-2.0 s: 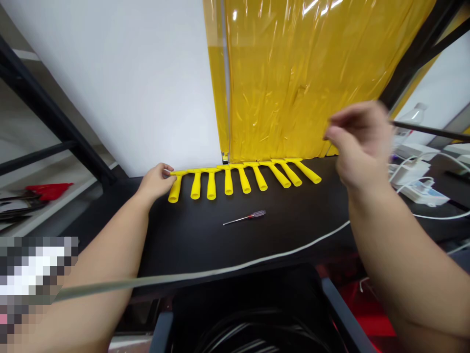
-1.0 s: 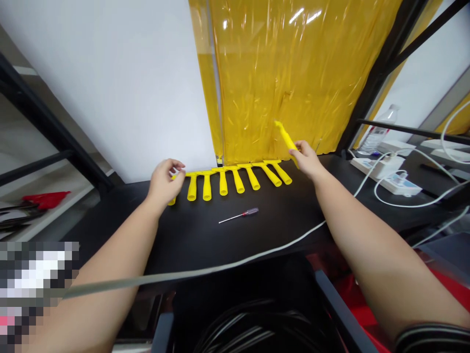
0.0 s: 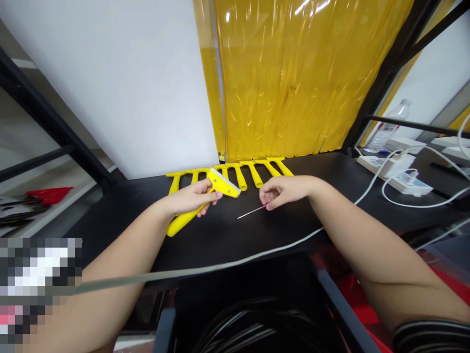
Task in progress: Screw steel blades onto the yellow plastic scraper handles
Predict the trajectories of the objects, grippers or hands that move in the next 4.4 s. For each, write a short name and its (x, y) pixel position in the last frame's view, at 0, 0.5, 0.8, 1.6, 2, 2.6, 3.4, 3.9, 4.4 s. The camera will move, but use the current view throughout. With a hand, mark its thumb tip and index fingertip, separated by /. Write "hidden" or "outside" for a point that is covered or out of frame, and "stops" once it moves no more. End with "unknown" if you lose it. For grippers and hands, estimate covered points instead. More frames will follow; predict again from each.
yellow plastic scraper handle: (201, 202) (230, 212) (230, 212) (233, 219) stops
small screwdriver with purple-red handle: (260, 208) (250, 185) (243, 187) (246, 190) stops
steel scraper blade: (226, 179) (254, 213) (254, 212) (258, 218) stops
left hand: (224, 196)/(219, 196) (242, 220)/(236, 214) (242, 220)/(238, 212) (241, 200)/(243, 192) (243, 175)/(243, 170) (252, 181)/(253, 180) (256, 185)/(251, 184) (257, 185)/(251, 183) (259, 186)/(246, 183)
right hand: (267, 211)/(266, 207) (251, 179)/(252, 166) (241, 186)/(244, 172) (240, 190)/(243, 178) (240, 192)/(243, 180) (247, 184)/(249, 176) unknown

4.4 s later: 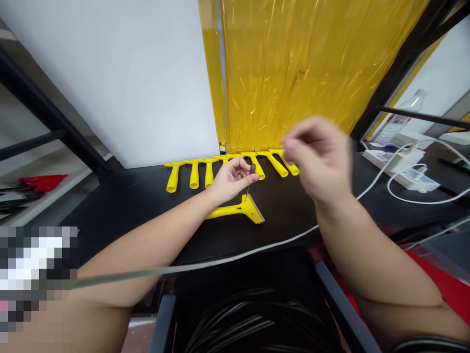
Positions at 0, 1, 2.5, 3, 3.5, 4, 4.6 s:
left hand: (262, 178)/(248, 174) (248, 172)/(245, 181) (244, 175)/(244, 178) (236, 205)/(236, 201) (212, 179)/(213, 177) (195, 182)/(196, 179) (216, 174)/(213, 178)
right hand: (264, 154)/(261, 154) (257, 184)/(254, 176) (243, 156)/(242, 168) (244, 152)/(245, 164) (246, 154)/(248, 165) (248, 151)/(252, 164) (244, 160)/(254, 165)

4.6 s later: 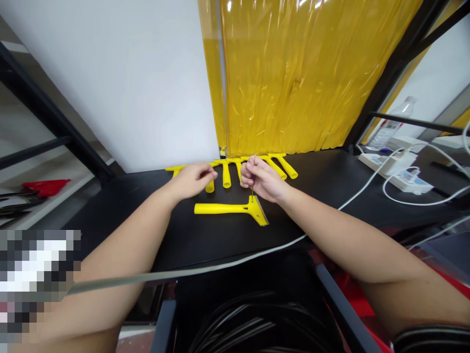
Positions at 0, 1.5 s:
left hand: (217, 177)/(214, 181) (238, 215)/(246, 201)

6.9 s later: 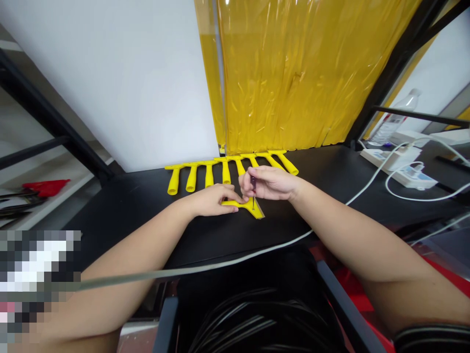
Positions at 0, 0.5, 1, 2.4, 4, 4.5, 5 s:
right hand: (248, 170)/(253, 187) (247, 168)/(254, 188) (248, 165)/(248, 187) (249, 149)/(250, 167) (248, 167)/(250, 177) (249, 163)/(251, 177) (250, 157)/(252, 182)

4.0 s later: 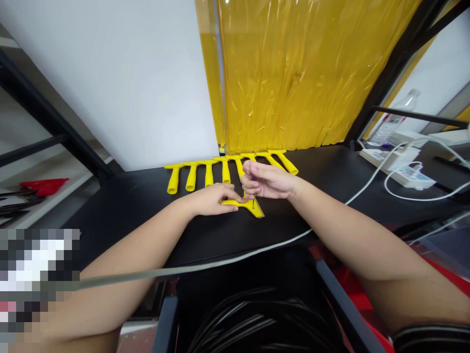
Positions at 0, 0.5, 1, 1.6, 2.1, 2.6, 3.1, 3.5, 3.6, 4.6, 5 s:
yellow plastic scraper handle: (231, 203) (231, 203) (232, 203) (231, 202) (230, 203) (228, 204) (226, 200) (226, 194) (226, 195) (225, 200) (213, 200)
small screwdriver with purple-red handle: (253, 188) (255, 188) (258, 189) (260, 182) (257, 184) (257, 184) (258, 182) (262, 169) (262, 173) (260, 177) (256, 195)
left hand: (238, 210)/(246, 204) (238, 210)/(245, 204) (238, 210)/(246, 204) (237, 211)/(246, 204) (237, 210)/(246, 203) (235, 212)/(244, 205) (233, 207)/(241, 199) (235, 202)/(242, 193) (234, 202)/(242, 193) (232, 207)/(242, 202) (221, 209)/(230, 202)
right hand: (248, 166)/(250, 176) (249, 162)/(251, 176) (250, 156)/(252, 182) (252, 154)/(265, 170) (247, 165)/(263, 175) (246, 165)/(262, 176) (248, 160)/(261, 173) (248, 168)/(255, 171) (248, 179)/(252, 178) (247, 189)/(248, 187) (244, 207)/(245, 204)

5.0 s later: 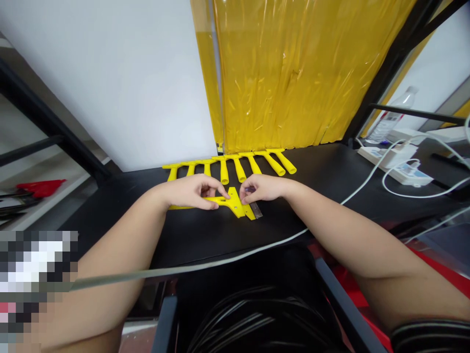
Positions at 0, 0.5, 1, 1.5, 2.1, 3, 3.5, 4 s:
yellow plastic scraper handle: (211, 200) (217, 190) (213, 192) (204, 188) stops
small screwdriver with purple-red handle: (254, 194) (258, 186) (262, 186) (259, 181) (253, 183) (236, 211) stops
yellow plastic clamp plate: (249, 211) (249, 211) (249, 211) (249, 211) (249, 211) (249, 211) (242, 211) (248, 201)
left hand: (219, 208)/(228, 202) (224, 197)/(230, 189) (225, 193)/(231, 186) (217, 187)/(220, 178) (212, 183)/(213, 172) (211, 180)/(213, 169) (213, 182)/(214, 172) (214, 184)/(215, 174)
right hand: (243, 206)/(243, 203) (237, 186)/(240, 184) (239, 190)/(242, 180) (243, 190)/(243, 190) (249, 190)/(239, 190) (228, 193)/(231, 193) (243, 213)/(243, 208) (253, 210)/(252, 209)

